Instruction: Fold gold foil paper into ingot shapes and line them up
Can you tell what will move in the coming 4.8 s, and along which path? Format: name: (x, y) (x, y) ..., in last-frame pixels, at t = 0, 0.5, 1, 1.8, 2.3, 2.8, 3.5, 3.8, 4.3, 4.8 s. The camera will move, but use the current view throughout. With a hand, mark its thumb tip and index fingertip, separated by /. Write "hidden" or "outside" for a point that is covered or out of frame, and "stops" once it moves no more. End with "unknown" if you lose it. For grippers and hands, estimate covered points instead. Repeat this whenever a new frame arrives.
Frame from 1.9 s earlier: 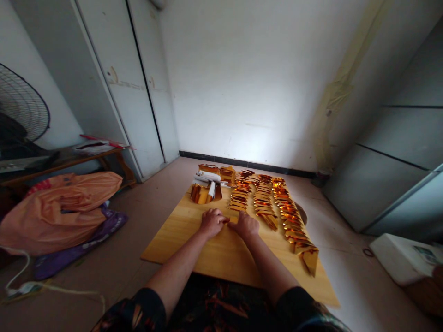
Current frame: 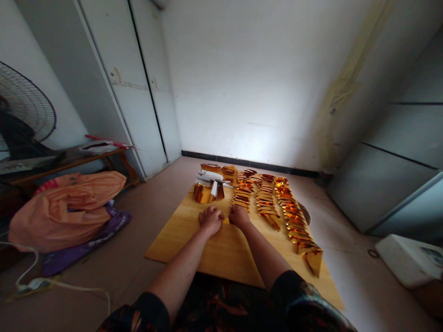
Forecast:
folded gold foil ingot: (226, 220) (232, 220) (233, 219) (233, 217) (233, 216) (234, 218) (234, 217) (234, 217) (233, 217) (237, 214)
left hand: (220, 221)/(223, 218) (229, 223)/(231, 222) (230, 222)/(232, 222) (230, 219)/(232, 207) (231, 220)/(231, 205) (230, 222)/(230, 204) (232, 219)/(231, 205) (232, 220)/(230, 205) (231, 220)/(230, 204) (232, 212)/(226, 201)
right hand: (232, 218)/(230, 216) (237, 217)/(234, 216) (236, 222)/(234, 223) stops

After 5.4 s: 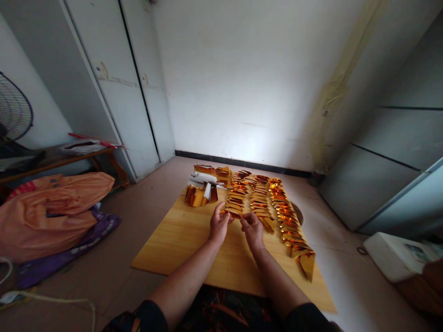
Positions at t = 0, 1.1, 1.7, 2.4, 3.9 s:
folded gold foil ingot: (235, 215) (260, 188) (257, 187) (255, 187) hidden
left hand: (230, 211)/(225, 203) (233, 217)/(233, 209) (233, 219)/(236, 214) (234, 219)/(236, 216) (207, 199)/(207, 202)
right hand: (241, 217)/(243, 219) (262, 192)/(260, 194) (259, 190)/(257, 193) (257, 188)/(256, 190) (240, 225)/(237, 228)

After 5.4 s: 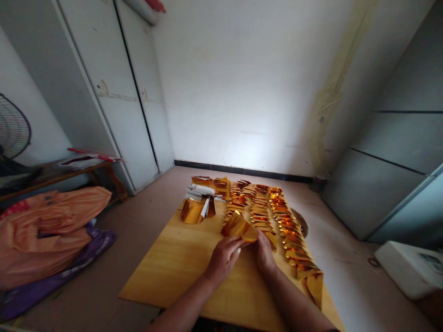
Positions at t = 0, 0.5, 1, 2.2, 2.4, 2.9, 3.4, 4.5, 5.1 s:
white-backed gold foil sheet: (239, 230) (239, 237) (236, 242) (227, 261) (226, 247) (220, 246) (222, 247) (226, 245) (226, 247)
left hand: (238, 247)/(244, 238) (240, 260)/(249, 255) (228, 245)/(226, 229) (216, 254)/(223, 256) (211, 254)/(221, 250) (209, 244)/(216, 231) (212, 249)/(220, 236) (218, 252)/(222, 248) (220, 252)/(222, 246)

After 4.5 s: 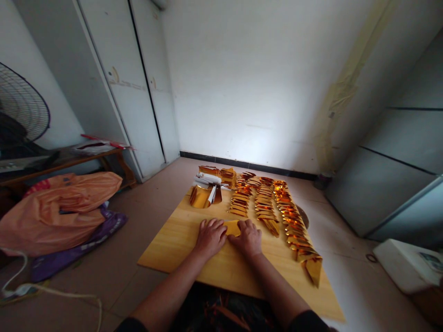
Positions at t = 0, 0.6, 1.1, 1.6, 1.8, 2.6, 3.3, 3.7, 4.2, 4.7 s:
left hand: (224, 234)/(227, 231) (226, 235)/(228, 230) (226, 240)/(228, 230) (222, 232)/(225, 217) (222, 227)/(226, 218) (224, 226)/(226, 220) (225, 227)/(226, 225) (225, 229)/(225, 234) (224, 239)/(228, 232) (220, 240)/(229, 231)
right hand: (231, 235)/(238, 228) (233, 230)/(236, 225) (236, 230)/(235, 225) (236, 231)/(234, 230) (235, 231)/(234, 225) (235, 224)/(238, 222) (234, 227)/(233, 229) (234, 227)/(233, 230) (230, 241)/(234, 238) (243, 238)/(236, 232)

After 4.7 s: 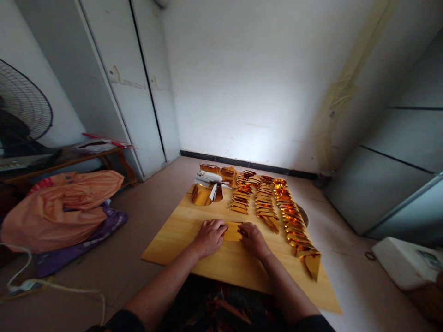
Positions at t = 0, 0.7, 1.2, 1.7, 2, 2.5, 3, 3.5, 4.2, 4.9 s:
left hand: (221, 236)/(229, 228) (220, 236)/(229, 229) (218, 235)/(229, 230) (226, 241)/(228, 229) (225, 228)/(225, 230) (223, 221)/(227, 214) (224, 221)/(228, 215) (224, 221)/(227, 217) (226, 225)/(227, 227) (224, 227)/(228, 224)
right hand: (244, 234)/(237, 229) (224, 235)/(235, 230) (245, 236)/(242, 231) (238, 242)/(237, 238) (240, 231)/(237, 228) (242, 221)/(241, 223) (241, 221)/(241, 223) (242, 223)/(241, 222) (233, 227)/(238, 226) (242, 228)/(239, 225)

